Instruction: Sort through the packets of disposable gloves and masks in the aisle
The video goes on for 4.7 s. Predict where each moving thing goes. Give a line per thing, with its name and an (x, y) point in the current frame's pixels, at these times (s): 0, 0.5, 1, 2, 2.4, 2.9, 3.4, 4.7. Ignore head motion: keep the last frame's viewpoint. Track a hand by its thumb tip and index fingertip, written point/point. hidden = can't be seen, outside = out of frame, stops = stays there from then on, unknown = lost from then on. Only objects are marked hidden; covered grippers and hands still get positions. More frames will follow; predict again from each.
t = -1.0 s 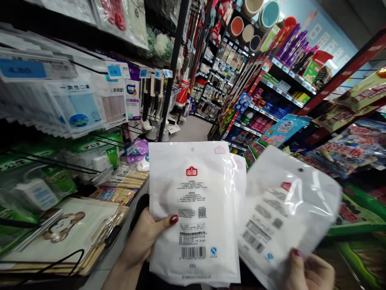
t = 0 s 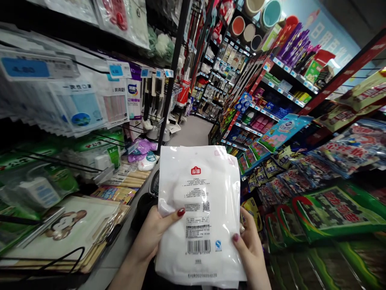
white disposable glove packet: (197, 213) (195, 214) (195, 215) (196, 215) (207, 210) (314, 200) (253, 192) hidden
white disposable glove packet: hidden hidden hidden hidden hidden (194, 211) (199, 210) (204, 213)
left hand: (186, 208)/(187, 193) (187, 209)/(186, 198) (185, 209)/(184, 195) (185, 210)/(184, 196) (180, 215)/(183, 199) (173, 207)/(154, 177) (182, 212)/(178, 192) (189, 215)/(185, 204)
right hand: (239, 231)/(235, 209) (228, 232)/(233, 207) (230, 230)/(241, 203) (228, 235)/(228, 232) (239, 231)/(237, 227) (305, 242)/(322, 247) (245, 233)/(245, 230) (232, 237)/(234, 217)

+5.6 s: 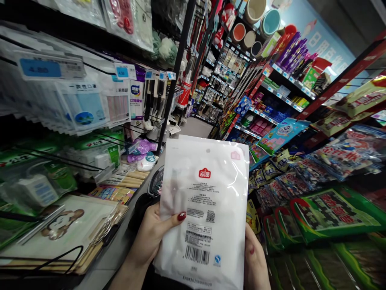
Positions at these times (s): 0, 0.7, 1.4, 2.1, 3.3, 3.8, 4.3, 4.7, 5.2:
white disposable glove packet: hidden hidden (185, 204) (200, 218) (252, 203) (195, 197) (191, 207) (199, 211) (322, 204)
white disposable glove packet: (204, 213) (209, 209) (280, 203) hidden (162, 165) hidden hidden hidden (145, 160)
left hand: (186, 212)/(184, 201) (183, 210)/(184, 205) (160, 196)/(162, 190) (174, 202)/(176, 194) (185, 208)/(184, 195) (191, 221)/(193, 204) (179, 207)/(180, 197) (182, 213)/(184, 204) (171, 211)/(165, 195)
right hand: (244, 243)/(235, 221) (236, 233)/(241, 215) (289, 229)/(296, 233) (238, 227)/(236, 226) (288, 235)/(287, 241) (184, 246)/(179, 231) (228, 211)/(233, 199) (223, 226)/(219, 217) (299, 228)/(325, 226)

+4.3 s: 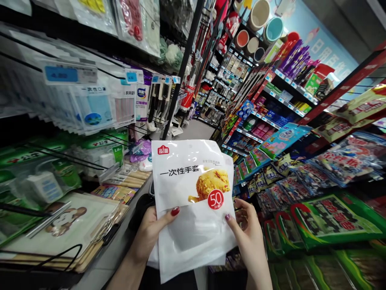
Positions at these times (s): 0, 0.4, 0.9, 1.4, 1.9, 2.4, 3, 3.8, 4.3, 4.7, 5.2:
white disposable glove packet: (193, 208) (200, 212) (322, 209) (256, 197) hidden hidden hidden hidden hidden hidden hidden
white disposable glove packet: hidden hidden (192, 204) (197, 208) (214, 217) (208, 208) (256, 205) (198, 204) (195, 210) (199, 211) (323, 212)
white disposable glove packet: hidden hidden (150, 161) hidden hidden hidden (193, 208) hidden hidden hidden (193, 204)
left hand: (181, 207)/(182, 198) (184, 213)/(186, 205) (173, 210)/(168, 195) (176, 207)/(166, 180) (191, 216)/(188, 205) (189, 212)/(185, 198) (179, 200)/(182, 190) (182, 204)/(181, 192) (178, 204)/(175, 193) (180, 206)/(177, 196) (170, 202)/(165, 193)
right hand: (229, 213)/(234, 201) (223, 227)/(219, 219) (298, 232)/(324, 231) (238, 233)/(236, 226) (230, 240)/(233, 231) (236, 231)/(235, 234) (288, 237)/(286, 240) (175, 251)/(170, 237) (224, 217)/(230, 222) (225, 222)/(225, 227) (320, 238)/(354, 239)

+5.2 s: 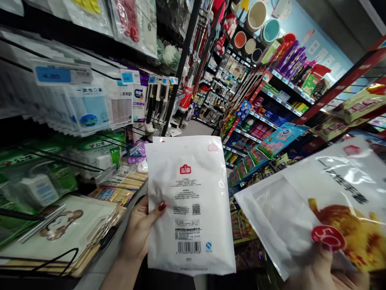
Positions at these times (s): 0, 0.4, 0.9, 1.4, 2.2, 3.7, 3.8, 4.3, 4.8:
white disposable glove packet: (320, 211) (261, 203) (254, 196) hidden hidden hidden hidden hidden hidden
white disposable glove packet: (189, 205) (188, 212) (207, 222) (197, 210) (324, 198) (200, 218) (199, 218) (201, 218) (202, 219)
left hand: (166, 204)/(162, 194) (163, 209)/(159, 194) (180, 211)/(178, 193) (177, 204)/(172, 190) (178, 202)/(180, 195) (184, 214)/(182, 197) (188, 212)/(185, 197) (183, 211)/(186, 198) (188, 217)/(187, 199)
right hand: (317, 237)/(351, 238) (262, 232)/(270, 216) (233, 233)/(233, 216) (230, 231)/(232, 227) (249, 247)/(249, 246) (219, 229)/(220, 218) (219, 226)/(221, 210) (222, 224)/(228, 203) (229, 218)/(225, 207)

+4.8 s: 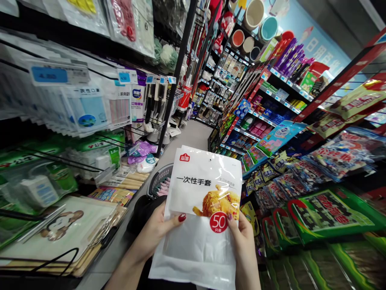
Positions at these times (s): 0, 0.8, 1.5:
right hand: (227, 215)/(224, 204) (229, 217)/(221, 212) (219, 220)/(218, 208)

